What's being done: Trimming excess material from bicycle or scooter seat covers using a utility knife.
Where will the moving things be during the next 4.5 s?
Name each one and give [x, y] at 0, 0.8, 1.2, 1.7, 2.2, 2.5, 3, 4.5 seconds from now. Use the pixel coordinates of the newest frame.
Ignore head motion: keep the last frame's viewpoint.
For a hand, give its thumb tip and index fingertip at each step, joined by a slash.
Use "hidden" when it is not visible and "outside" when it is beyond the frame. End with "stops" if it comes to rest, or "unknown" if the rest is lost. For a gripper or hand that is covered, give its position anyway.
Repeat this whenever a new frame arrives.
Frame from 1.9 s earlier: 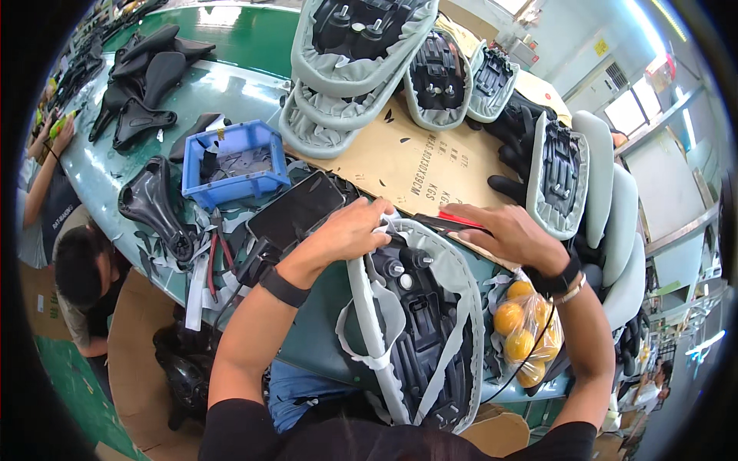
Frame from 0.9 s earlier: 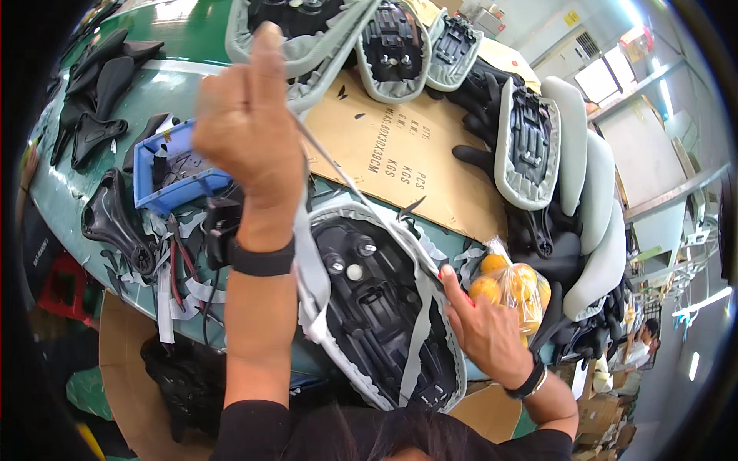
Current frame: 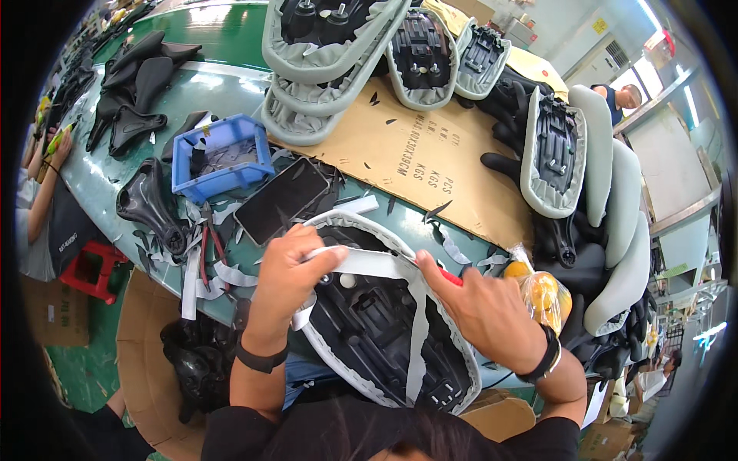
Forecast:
red utility knife: [444, 274] [440, 302] [584, 354] [460, 452] [407, 420] [535, 421] [614, 320] [420, 440]
grey covered seat: [386, 317] [393, 333] [547, 299] [500, 431] [430, 402] [478, 415] stops
grey covered seat: [620, 282] [620, 282] [620, 282] [620, 282] [620, 282] [620, 282] [618, 282] [419, 412]
long grey trim strip: [375, 264] [251, 294] [348, 304] stops
left hand: [341, 254]/[318, 271] [240, 297]/[233, 277] [360, 326]/[366, 308] [383, 302]/[384, 309] [433, 295]/[427, 303] [424, 291]/[418, 299] [393, 300]/[388, 307] [385, 302]/[381, 311]
right hand: [458, 299]/[425, 254] [426, 340]/[433, 298] [555, 352]/[568, 333] [482, 445]/[482, 440] [426, 428]/[421, 433] [539, 405]/[543, 414] [611, 307]/[610, 309] [420, 425]/[415, 426]

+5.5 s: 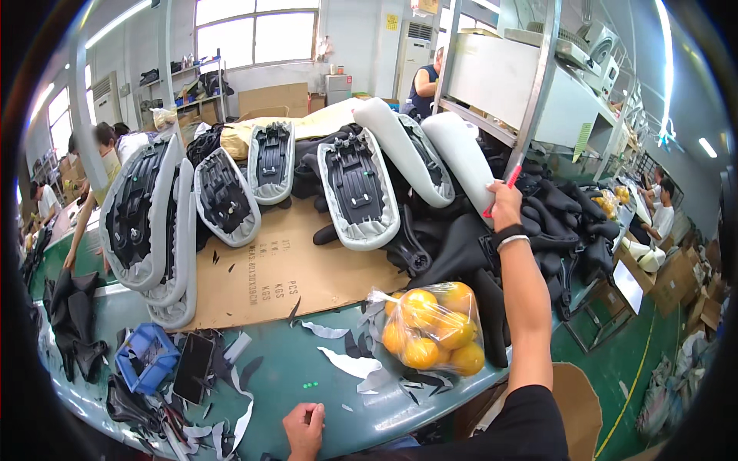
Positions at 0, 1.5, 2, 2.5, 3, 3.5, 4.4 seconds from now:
red utility knife: [510, 184] [325, 452] [365, 395] [326, 379] [371, 387] [351, 378] [375, 414]
grey covered seat: [464, 159] [249, 360] [251, 417] [256, 417] [257, 416] [255, 421] [247, 421]
short grey trim strip: hidden hidden hidden hidden hidden [329, 395] [291, 385]
left hand: [321, 407]/[321, 409] [201, 430]/[230, 393] [170, 453]/[156, 445] [250, 383]/[224, 375] [248, 386]/[224, 376] [323, 402]/[307, 405] [281, 385]/[281, 403]
right hand: [487, 185]/[493, 180] [336, 434]/[307, 419] [362, 404]/[360, 380] [349, 381]/[305, 383] [394, 393]/[352, 390] [352, 391]/[350, 372] [386, 427]/[367, 401]

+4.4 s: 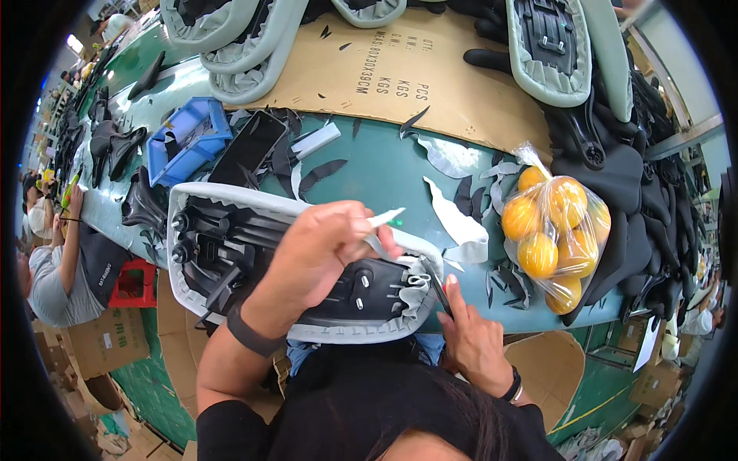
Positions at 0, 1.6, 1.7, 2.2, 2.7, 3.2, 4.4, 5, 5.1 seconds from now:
red utility knife: [443, 297] [422, 362] [419, 372] [460, 267] [466, 299] [466, 282] [478, 313] [452, 301] [441, 299]
grey covered seat: [300, 265] [300, 265] [300, 265] [300, 265] [225, 254] [291, 284] [275, 299] [321, 290] [321, 292]
short grey trim strip: [383, 228] [417, 237] [407, 213] [388, 381] hidden hidden hidden hidden hidden
left hand: [368, 223]/[353, 250] [435, 162]/[433, 168] [412, 140]/[413, 148] [353, 373]/[360, 346] [198, 275]/[206, 258] [305, 229]/[292, 198] [336, 238]/[328, 219] [405, 280]/[401, 278] [409, 287]/[405, 283]
right hand: [442, 318]/[445, 278] [416, 356]/[423, 322] [411, 362]/[413, 328] [444, 278]/[453, 255] [451, 312]/[459, 278] [463, 298]/[470, 264] [457, 336]/[482, 291] [451, 326]/[460, 281] [443, 322]/[447, 278]

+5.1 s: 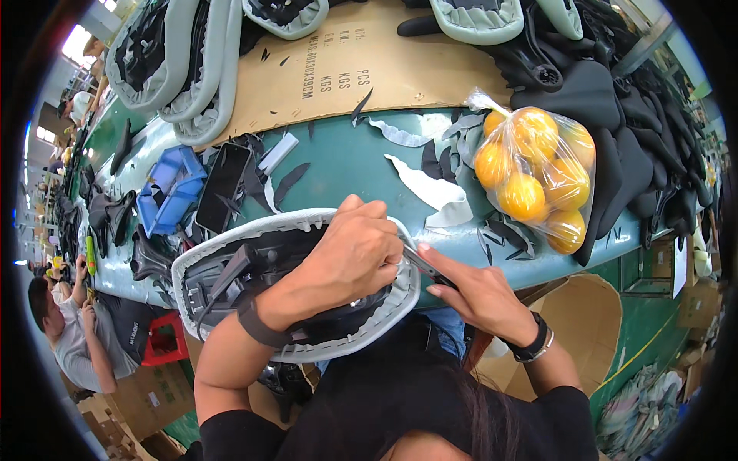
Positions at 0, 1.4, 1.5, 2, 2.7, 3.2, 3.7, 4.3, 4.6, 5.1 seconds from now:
red utility knife: [431, 270] [442, 284] [453, 264] [437, 239] [546, 373] [525, 394] [517, 393] [660, 110] outside outside
grey covered seat: [295, 286] [270, 295] [270, 295] [274, 298] [643, 323] [583, 350] [537, 367] hidden hidden hidden
grey covered seat: [476, 14] [476, 14] [476, 14] [476, 14] [476, 14] [476, 14] [476, 14] [476, 14] [476, 14] outside
small grey trim scrap: [404, 244] [236, 93] [248, 117] [188, 338] [502, 364] [433, 310] [422, 295] hidden hidden hidden
left hand: [392, 264]/[386, 262] [245, 114]/[255, 116] [212, 123]/[226, 118] [185, 336]/[182, 325] [489, 365]/[484, 353] [421, 301]/[412, 302] [409, 288]/[405, 286] [373, 214]/[369, 217] [383, 214]/[377, 217] [390, 210]/[383, 217]
right hand: [441, 293]/[431, 247] [460, 293]/[423, 280] [451, 272]/[437, 243] [414, 273]/[411, 219] [563, 367]/[567, 357] [534, 382]/[532, 379] [529, 384]/[521, 387] [635, 98]/[641, 101] outside outside

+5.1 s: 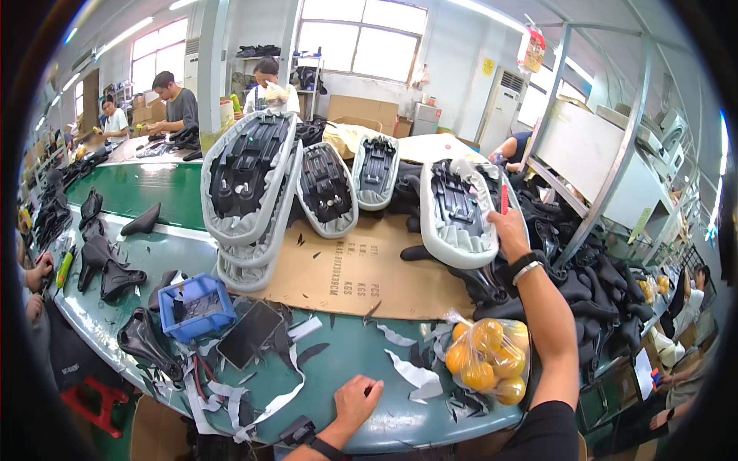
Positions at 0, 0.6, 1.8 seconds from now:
red utility knife: [504, 202] [431, 394] [442, 435]
grey covered seat: [459, 213] [348, 396] [328, 393]
left hand: [380, 384]/[373, 389] [293, 372]/[260, 348] [306, 400]/[303, 398]
right hand: [487, 218]/[488, 220] [418, 398]/[417, 388] [442, 449]/[446, 418]

